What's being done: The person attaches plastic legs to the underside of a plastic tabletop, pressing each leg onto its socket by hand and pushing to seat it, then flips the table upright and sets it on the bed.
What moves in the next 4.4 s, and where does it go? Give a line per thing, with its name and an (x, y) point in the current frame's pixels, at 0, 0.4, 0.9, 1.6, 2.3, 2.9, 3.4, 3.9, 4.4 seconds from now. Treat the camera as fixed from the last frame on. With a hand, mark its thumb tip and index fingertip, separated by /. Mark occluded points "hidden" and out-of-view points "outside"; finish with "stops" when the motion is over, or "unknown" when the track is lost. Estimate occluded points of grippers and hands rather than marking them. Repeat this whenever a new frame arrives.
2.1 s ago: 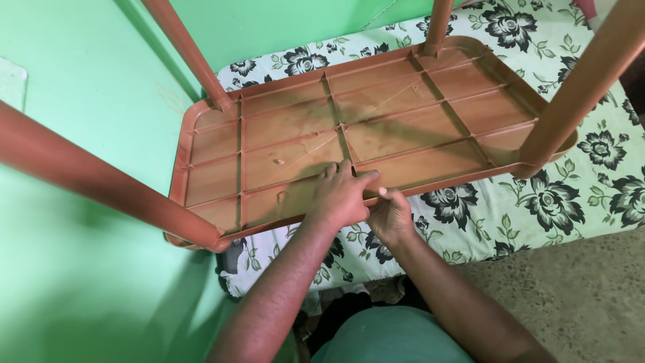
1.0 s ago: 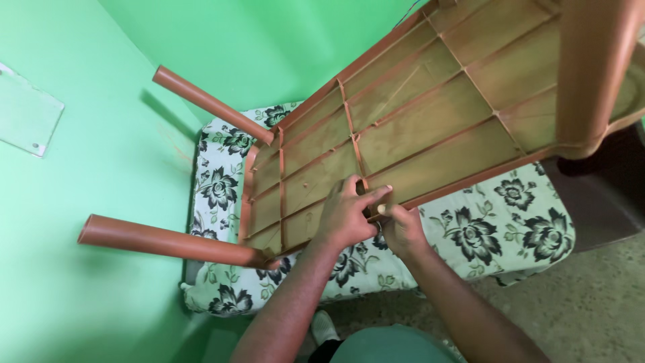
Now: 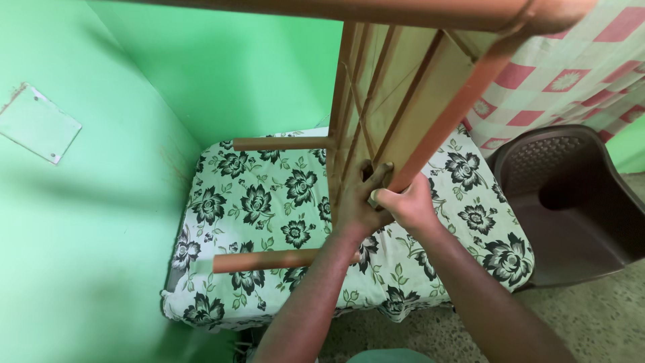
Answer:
brown plastic table: (388, 106) (381, 100) (366, 113) (331, 128) (297, 142) (289, 137) (279, 124) (263, 109) (280, 102)
left hand: (400, 212)/(389, 164) (403, 198)/(385, 152) (383, 201)/(369, 159) (352, 209)/(345, 175) (331, 212)/(318, 189) (322, 189)/(319, 190) (316, 187)/(311, 185) (308, 182)/(299, 165) (319, 183)/(289, 152)
right hand: (379, 192)/(379, 169) (372, 182)/(376, 171) (364, 192)/(367, 166) (363, 243)/(353, 252) (354, 238)/(332, 243) (342, 220)/(322, 214) (328, 222)/(312, 219) (358, 207)/(345, 211) (400, 192)/(389, 191)

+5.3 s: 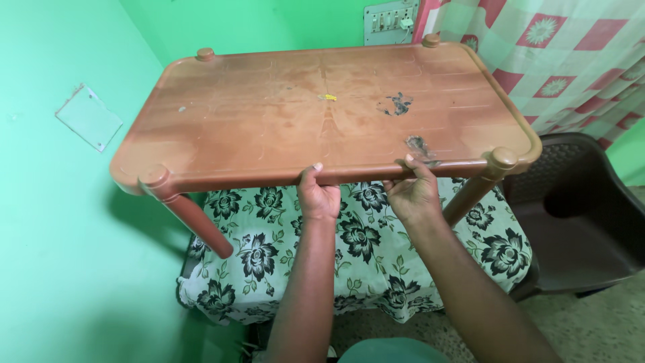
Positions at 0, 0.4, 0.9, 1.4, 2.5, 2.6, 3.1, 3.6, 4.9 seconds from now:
brown plastic table: (324, 113) (329, 112) (336, 116) (339, 124) (336, 130) (337, 130) (339, 131) (340, 131) (332, 129)
left hand: (317, 168)/(315, 151) (321, 165)/(319, 152) (327, 171)/(324, 156) (326, 173)/(325, 160) (328, 176)/(326, 177) (327, 178)/(327, 177) (325, 179)/(331, 179) (347, 195)/(346, 221) (330, 161)/(322, 141)
right hand: (409, 157)/(408, 158) (409, 154)/(409, 155) (410, 155)/(414, 154) (406, 159)/(410, 156) (406, 162)/(407, 161) (406, 161)/(404, 162) (406, 165)/(405, 165) (403, 170)/(391, 176) (338, 159)/(356, 133)

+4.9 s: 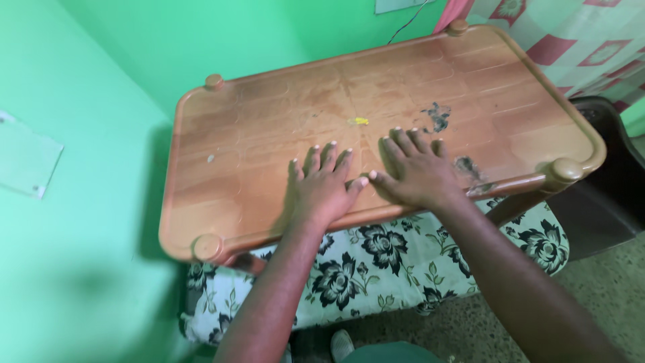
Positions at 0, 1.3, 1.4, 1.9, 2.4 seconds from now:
left hand: (364, 180)/(347, 149) (362, 182)/(339, 148) (361, 181)/(339, 148) (361, 181)/(339, 149) (270, 156)/(262, 139)
right hand: (373, 175)/(389, 136) (371, 176)/(384, 137) (371, 176)/(383, 137) (371, 176)/(385, 136) (458, 139)/(490, 73)

